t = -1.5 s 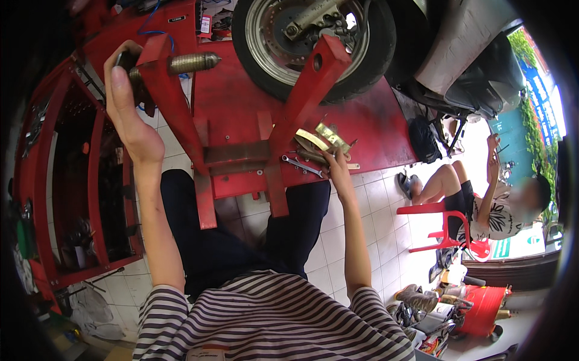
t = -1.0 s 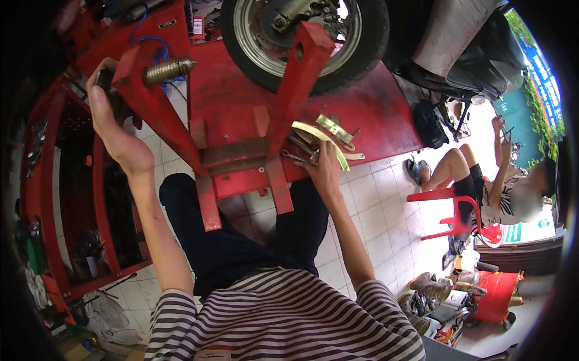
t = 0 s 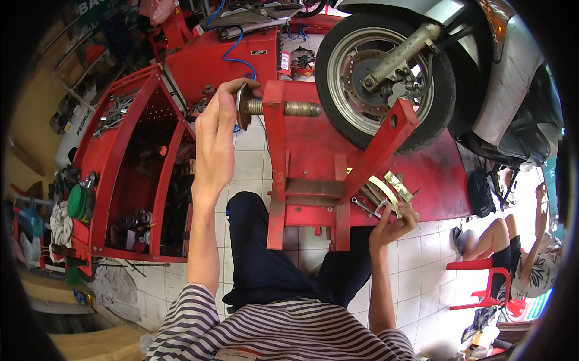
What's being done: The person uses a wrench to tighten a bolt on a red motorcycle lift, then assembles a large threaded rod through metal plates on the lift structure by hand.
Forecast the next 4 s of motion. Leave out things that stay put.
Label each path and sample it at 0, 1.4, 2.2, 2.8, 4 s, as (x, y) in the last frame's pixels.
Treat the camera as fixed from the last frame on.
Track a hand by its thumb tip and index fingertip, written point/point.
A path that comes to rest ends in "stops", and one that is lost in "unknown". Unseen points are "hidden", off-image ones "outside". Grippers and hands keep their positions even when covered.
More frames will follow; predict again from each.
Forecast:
left hand: (226, 94)/(252, 94) (259, 110)/(256, 86) (249, 111)/(252, 85) (227, 109)/(234, 86) (212, 101)/(241, 91)
right hand: (388, 205)/(404, 205) (252, 130)/(261, 115) (250, 130)/(257, 120) stops

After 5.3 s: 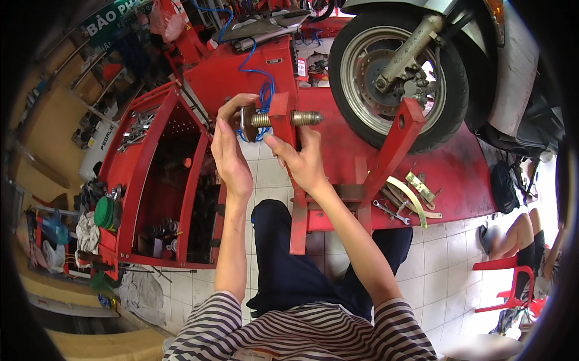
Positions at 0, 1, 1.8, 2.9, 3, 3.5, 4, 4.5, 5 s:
left hand: (219, 119)/(248, 97) (227, 132)/(234, 102) (223, 127)/(245, 101) (241, 136)/(222, 101) (247, 140)/(232, 103) (223, 122)/(231, 111) (254, 139)/(235, 94) (249, 142)/(241, 100) (245, 131)/(243, 101)

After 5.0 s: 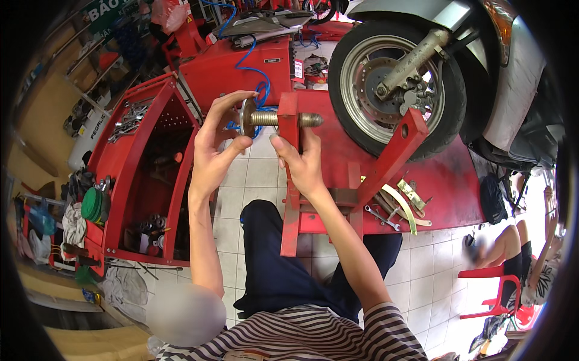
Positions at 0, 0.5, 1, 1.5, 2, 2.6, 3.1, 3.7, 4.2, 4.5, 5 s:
large threaded rod with round disc: (269, 118) (272, 119) (269, 119) (266, 120) (267, 119) (263, 120) (264, 119) (261, 120) (239, 118) (227, 116) (230, 117)
left hand: (248, 129)/(248, 97) (257, 133)/(250, 100) (243, 120)/(245, 97) (241, 125)/(232, 98) (231, 132)/(243, 106) (200, 131)/(243, 100) (255, 143)/(244, 101) (234, 122)/(245, 100) (209, 122)/(221, 101) (196, 114)/(206, 100) (219, 121)/(217, 93)
right hand: (270, 139)/(276, 134) (273, 140)/(277, 131) (270, 141)/(276, 134) (269, 142)/(275, 131) (274, 139)/(279, 135) (274, 138)/(279, 137) (270, 141)/(275, 129) (267, 144)/(274, 127) (262, 144)/(273, 117) (261, 145)/(278, 113) (253, 146)/(266, 113)

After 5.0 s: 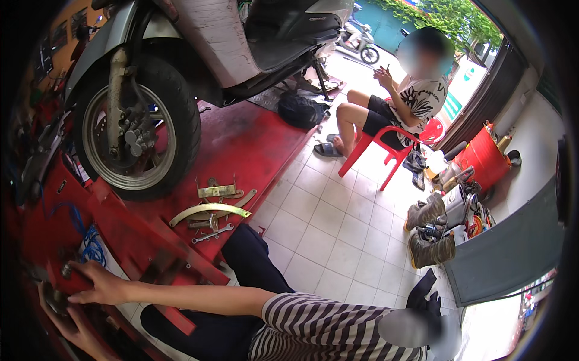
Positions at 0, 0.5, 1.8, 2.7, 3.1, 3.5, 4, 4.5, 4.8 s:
left hand: (56, 303)/(40, 285) (52, 307)/(44, 297) (62, 308)/(41, 291) (63, 307)/(41, 286) (64, 312)/(45, 287) (58, 310)/(44, 290) (60, 306)/(44, 288) (44, 301)/(46, 285) (51, 311)/(39, 283)
right hand: (76, 304)/(66, 267) (79, 297)/(72, 253) (78, 298)/(69, 259) (78, 300)/(64, 268) (78, 297)/(68, 271) (78, 298)/(65, 260) (79, 298)/(70, 256) stops

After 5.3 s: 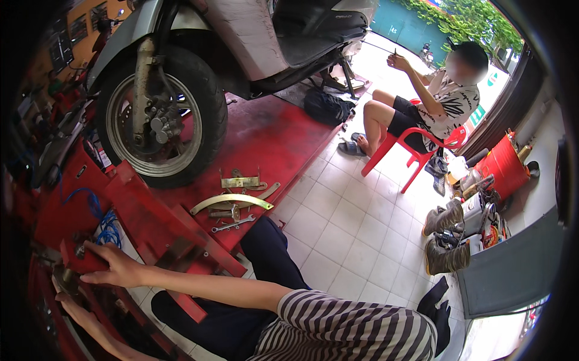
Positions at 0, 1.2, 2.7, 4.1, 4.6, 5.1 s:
left hand: (53, 290)/(55, 269) (63, 291)/(53, 265) (64, 291)/(62, 271) (88, 291)/(85, 277) (71, 290)/(63, 269) (76, 291)/(55, 268)
right hand: (89, 281)/(82, 239) (88, 280)/(79, 247) (90, 280)/(83, 242) (93, 275)/(89, 251) (94, 273)/(89, 251) (94, 271)/(93, 254)

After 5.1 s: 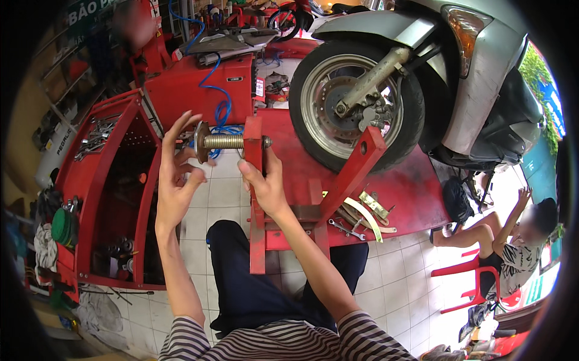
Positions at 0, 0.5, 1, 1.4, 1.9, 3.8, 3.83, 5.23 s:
left hand: (205, 160)/(198, 122) (217, 165)/(208, 122) (204, 155)/(203, 122) (208, 160)/(200, 123) (202, 159)/(202, 126) (200, 134)/(208, 115) (208, 137)/(207, 113) (198, 107)/(219, 103)

